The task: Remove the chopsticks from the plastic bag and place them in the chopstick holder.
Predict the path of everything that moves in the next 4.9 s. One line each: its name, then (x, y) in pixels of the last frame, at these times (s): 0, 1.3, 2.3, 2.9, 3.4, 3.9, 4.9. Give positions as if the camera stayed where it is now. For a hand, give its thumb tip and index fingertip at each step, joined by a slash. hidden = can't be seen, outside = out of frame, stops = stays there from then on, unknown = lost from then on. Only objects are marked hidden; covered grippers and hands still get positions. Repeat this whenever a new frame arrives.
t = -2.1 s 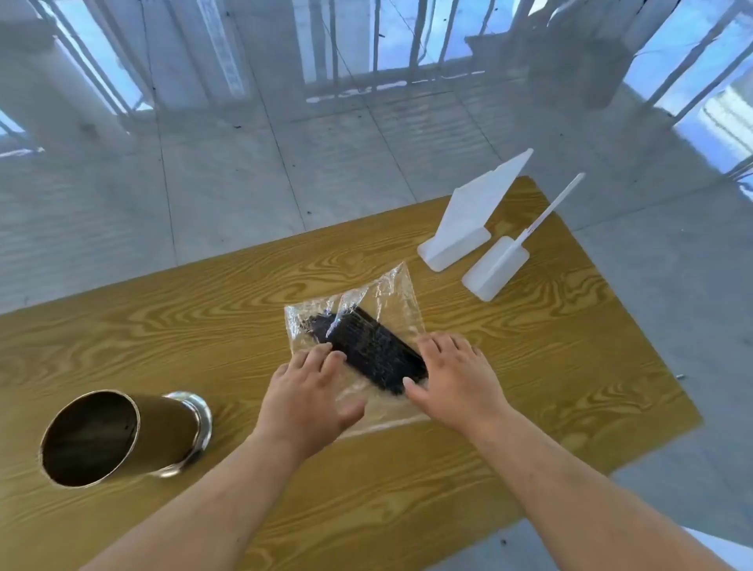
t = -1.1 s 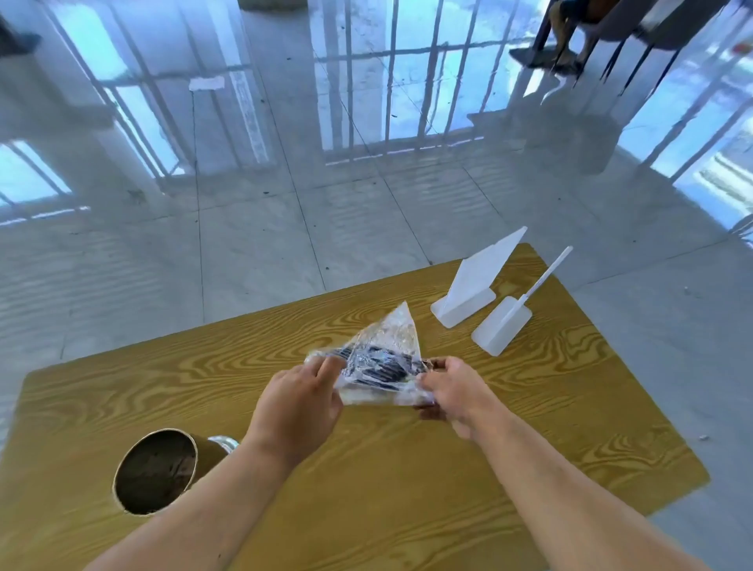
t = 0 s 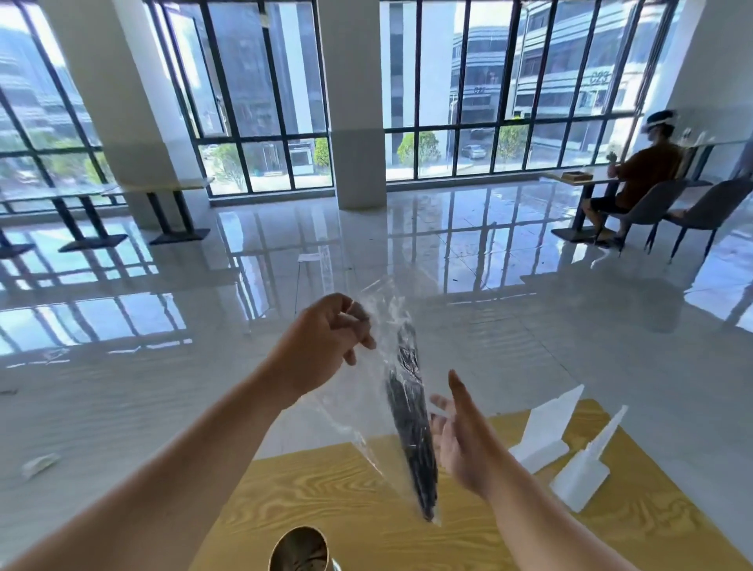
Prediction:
clear plastic bag: (379, 394) (318, 304) (351, 321) (345, 318) (356, 322) (368, 379) (364, 462)
bundle of black chopsticks: (412, 424) (392, 323) (389, 369) (374, 362) (378, 367) (387, 434) (407, 519)
left hand: (360, 327)/(361, 326) (228, 255)/(237, 258) (238, 282)/(242, 292) (207, 278)/(193, 315) (257, 310)/(250, 314) (260, 374)/(261, 379) (280, 508)/(279, 513)
right hand: (448, 373)/(430, 398) (426, 292)/(419, 277) (477, 256)/(465, 259) (482, 252)/(471, 255) (476, 260)/(467, 264) (469, 316)/(459, 320) (436, 406)/(430, 414)

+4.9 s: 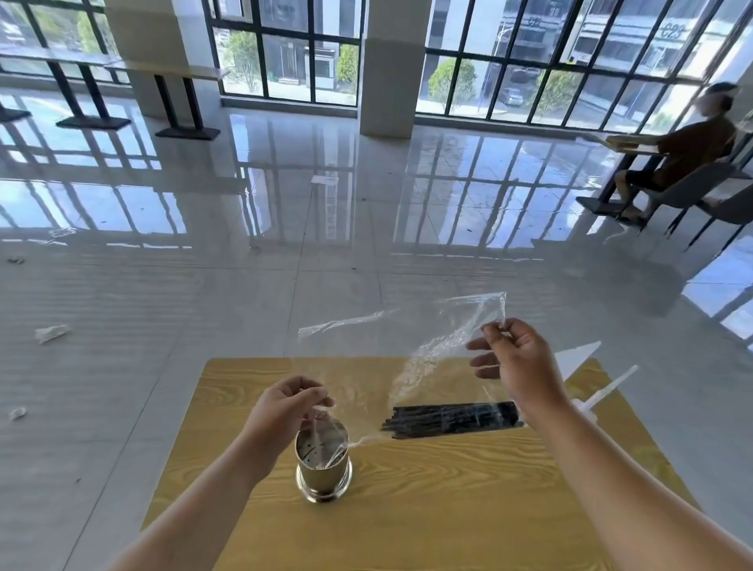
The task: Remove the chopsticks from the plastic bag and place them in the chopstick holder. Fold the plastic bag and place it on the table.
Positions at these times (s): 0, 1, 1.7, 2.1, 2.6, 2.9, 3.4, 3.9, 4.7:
clear plastic bag: (409, 367) (348, 347) (377, 320) (413, 304) (439, 297) (401, 274) (384, 257) (398, 301) (427, 330)
bundle of black chopsticks: (452, 419) (363, 417) (325, 434) stops
left hand: (323, 394)/(324, 397) (301, 417)/(302, 418) (311, 395)/(311, 398) (335, 381)/(319, 376) (360, 317)/(335, 326) (348, 287)/(344, 280) (328, 247)/(343, 244) (346, 242)/(358, 239) (341, 283)/(356, 271)
right hand: (488, 329)/(480, 335) (369, 285)/(368, 293) (413, 249)/(411, 258) (475, 229)/(469, 237) (533, 242)/(525, 243) (492, 287)/(490, 283) (471, 314)/(491, 299) (468, 298)/(462, 295) (508, 303)/(499, 290)

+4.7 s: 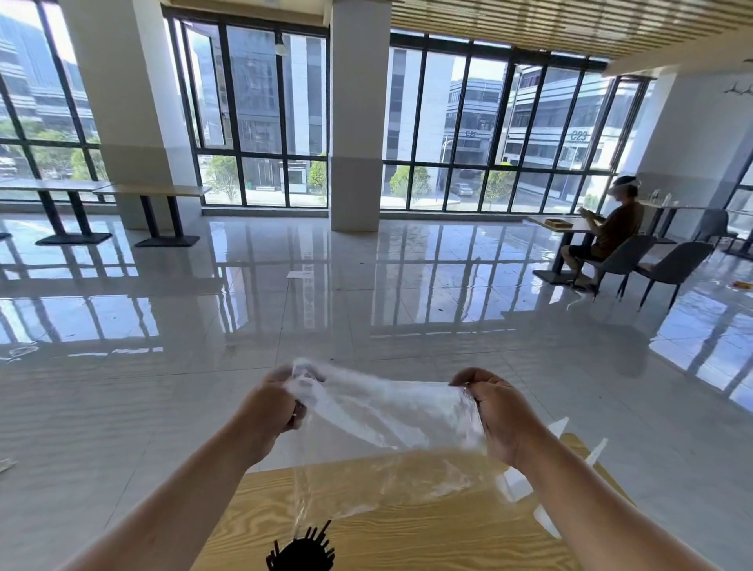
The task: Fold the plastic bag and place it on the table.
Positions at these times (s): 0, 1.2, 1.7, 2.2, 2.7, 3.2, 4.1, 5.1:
clear plastic bag: (391, 433) (402, 425) (414, 434) (435, 448) (458, 483) outside outside outside
left hand: (309, 395)/(322, 384) (336, 407)/(333, 388) (395, 436)/(392, 410) (404, 445)/(403, 440) (442, 488)/(441, 489) outside/(414, 562) outside/(449, 548) (448, 539)/(434, 508)
right hand: (462, 398)/(450, 388) (462, 407)/(457, 406) (455, 411)/(451, 406) (474, 414)/(491, 377) (469, 485)/(472, 444) outside/(459, 537) outside/(458, 550) (461, 540)/(458, 506)

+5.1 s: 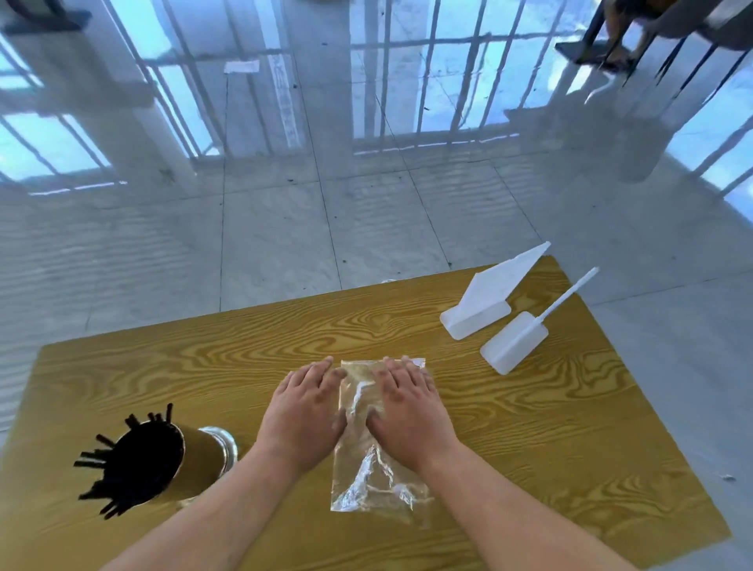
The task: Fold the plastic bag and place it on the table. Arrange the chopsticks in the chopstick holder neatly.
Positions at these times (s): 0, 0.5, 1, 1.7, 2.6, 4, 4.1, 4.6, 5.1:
bundle of black chopsticks: (139, 463) (139, 463) (139, 463) (138, 463) (104, 479) (89, 471) (96, 472) (137, 458) (130, 464)
left hand: (350, 405)/(341, 367) (237, 393)/(228, 351) (151, 450)/(131, 372) (113, 469)/(117, 439) (49, 461)/(51, 460) (54, 453)/(56, 441) (75, 475)/(73, 454) (142, 510)/(142, 461) (112, 479)/(129, 467)
right hand: (369, 404)/(375, 362) (284, 384)/(289, 343) (174, 424)/(186, 371) (135, 467)/(145, 450) (137, 454)/(133, 445) (100, 377)/(91, 415) (88, 403)/(103, 441) (138, 456)/(147, 452) (128, 460)/(137, 467)

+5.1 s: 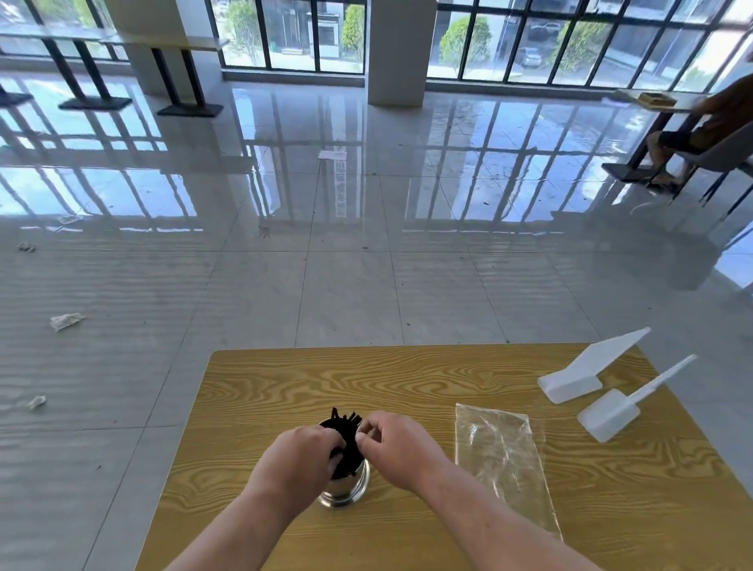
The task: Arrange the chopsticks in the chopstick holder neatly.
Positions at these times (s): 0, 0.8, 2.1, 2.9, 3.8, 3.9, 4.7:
bundle of black chopsticks: (344, 443) (333, 448) (345, 462) (334, 446) (337, 444) (337, 444) (336, 452)
left hand: (339, 450)/(345, 445) (312, 402)/(315, 396) (348, 397)/(353, 382) (330, 444)/(310, 401) (328, 414)/(329, 413) (326, 410)/(327, 409) (291, 323)/(289, 325)
right hand: (359, 435)/(358, 443) (372, 420)/(372, 436) (385, 330)/(369, 349) (337, 423)/(344, 404) (355, 416)/(357, 402) (359, 414)/(358, 401) (349, 403)/(348, 427)

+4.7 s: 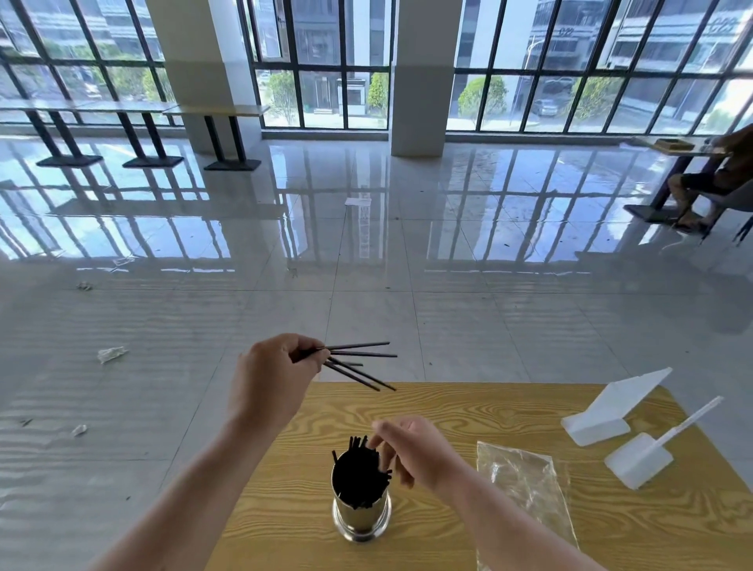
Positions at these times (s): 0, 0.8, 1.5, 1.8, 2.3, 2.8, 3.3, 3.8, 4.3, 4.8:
left hand: (325, 352)/(323, 354) (345, 476)/(340, 462) (361, 487)/(364, 477) (352, 469)/(361, 465) (340, 432)/(344, 433) (329, 384)/(328, 378) (344, 461)/(327, 433) (371, 505)/(367, 458) (365, 480)/(358, 443) (360, 473)/(368, 468)
right hand: (373, 427)/(372, 451) (378, 410)/(391, 435) (380, 477)/(375, 476) (385, 462)/(380, 463) (399, 438)/(394, 429) (369, 405)/(365, 428) (382, 413)/(401, 442) (378, 447)/(384, 459) (383, 464)/(381, 467) (385, 473)/(379, 471)

